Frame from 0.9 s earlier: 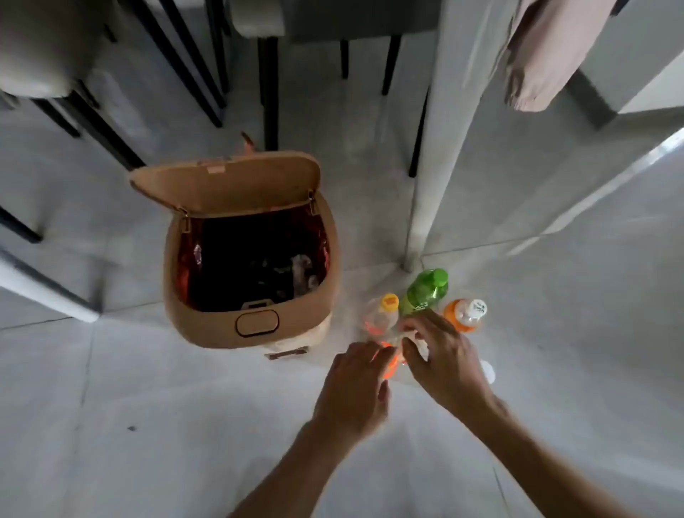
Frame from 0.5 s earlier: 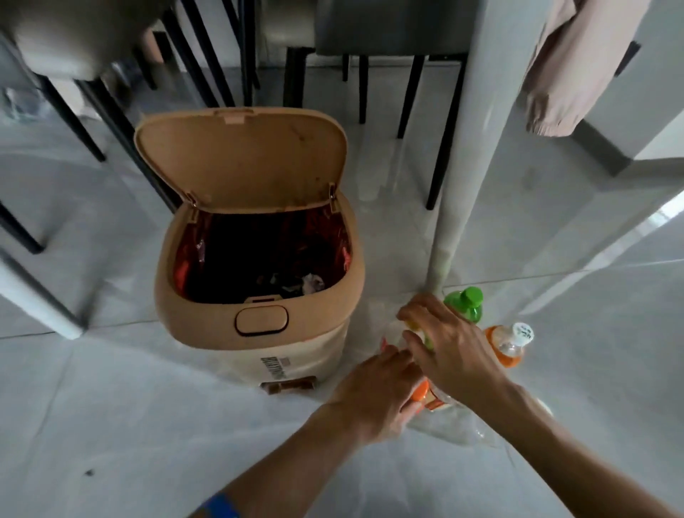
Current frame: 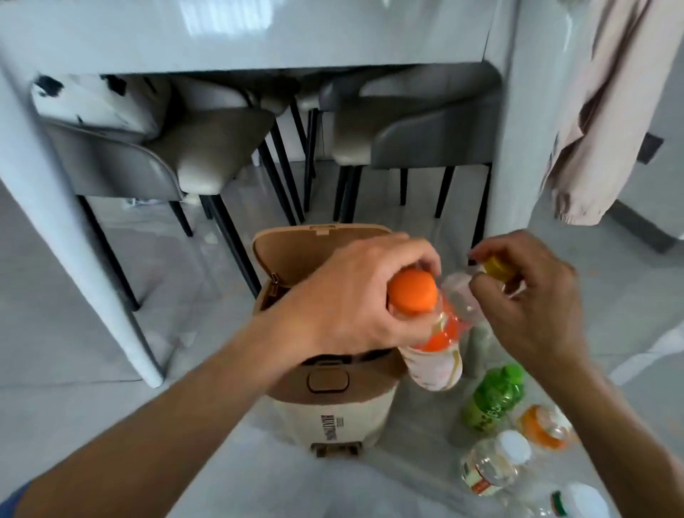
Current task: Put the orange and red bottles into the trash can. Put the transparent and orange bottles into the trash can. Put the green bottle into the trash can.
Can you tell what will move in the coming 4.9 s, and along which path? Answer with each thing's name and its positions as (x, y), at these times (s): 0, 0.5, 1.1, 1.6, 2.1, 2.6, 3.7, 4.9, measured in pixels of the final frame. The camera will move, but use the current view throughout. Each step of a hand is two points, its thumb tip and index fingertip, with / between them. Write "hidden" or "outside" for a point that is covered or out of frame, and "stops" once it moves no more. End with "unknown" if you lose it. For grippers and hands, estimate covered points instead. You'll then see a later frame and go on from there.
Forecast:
orange bottle with orange cap: (430, 337) (299, 303) (304, 347) (306, 337) (307, 327) stops
red-label bottle with yellow cap: (464, 297) (368, 299) (353, 328) (366, 313) stops
clear bottle with white cap and red-striped label: (493, 464) (493, 464) (493, 464) (493, 464) (493, 464) (486, 474) (305, 319) (282, 355)
orange-label bottle with white cap: (545, 425) (545, 425) (545, 425) (545, 425) (545, 425) (534, 438) (364, 314) (369, 341)
green bottle: (494, 397) (494, 397) (494, 397) (494, 397) (494, 397) (494, 397) (494, 397) (424, 349)
left hand: (441, 321)/(437, 279) (322, 282)/(327, 254) (293, 318)/(300, 323) (360, 316)/(370, 301) (508, 461)/(535, 428) (499, 469)/(523, 450) (308, 295)/(315, 260) (461, 399)/(444, 346)
right hand: (481, 275)/(471, 259) (385, 262)/(389, 239) (351, 309)/(357, 294) (394, 306)/(386, 292) (528, 445)/(546, 421) (546, 431)/(541, 398) (368, 264)/(385, 250) (450, 380)/(443, 352)

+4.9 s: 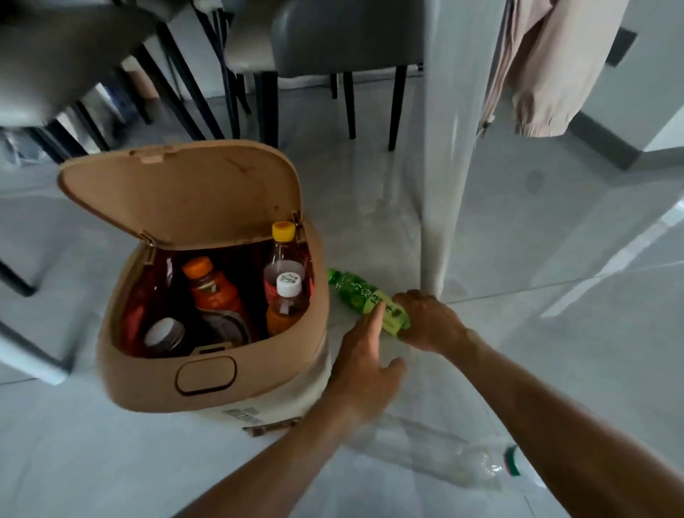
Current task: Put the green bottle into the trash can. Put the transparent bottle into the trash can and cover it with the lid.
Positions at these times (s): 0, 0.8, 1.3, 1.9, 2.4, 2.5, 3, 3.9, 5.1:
green bottle: (369, 300) (411, 288) (109, 219) (234, 317) (208, 315) (191, 319) (168, 327) hidden (187, 330)
clear water bottle with green neck band: (498, 465) (498, 465) hidden hidden (372, 374) (361, 360) (196, 288) (208, 276) (219, 304)
left hand: (404, 359)/(385, 297) (407, 341)/(422, 287) (164, 151)/outside (244, 304)/(244, 284) (216, 292)/(213, 276) (192, 294)/(186, 285) (158, 295)/(196, 275) (209, 302)/(223, 278) (147, 252)/(164, 256)
right hand: (400, 331)/(392, 300) (395, 329)/(416, 317) (201, 301)/(234, 206) (437, 397)/(448, 358) (385, 336)/(408, 304) (376, 257)/(420, 221) (184, 264)/(203, 237) (193, 264)/(193, 226) (300, 204)/(285, 181)

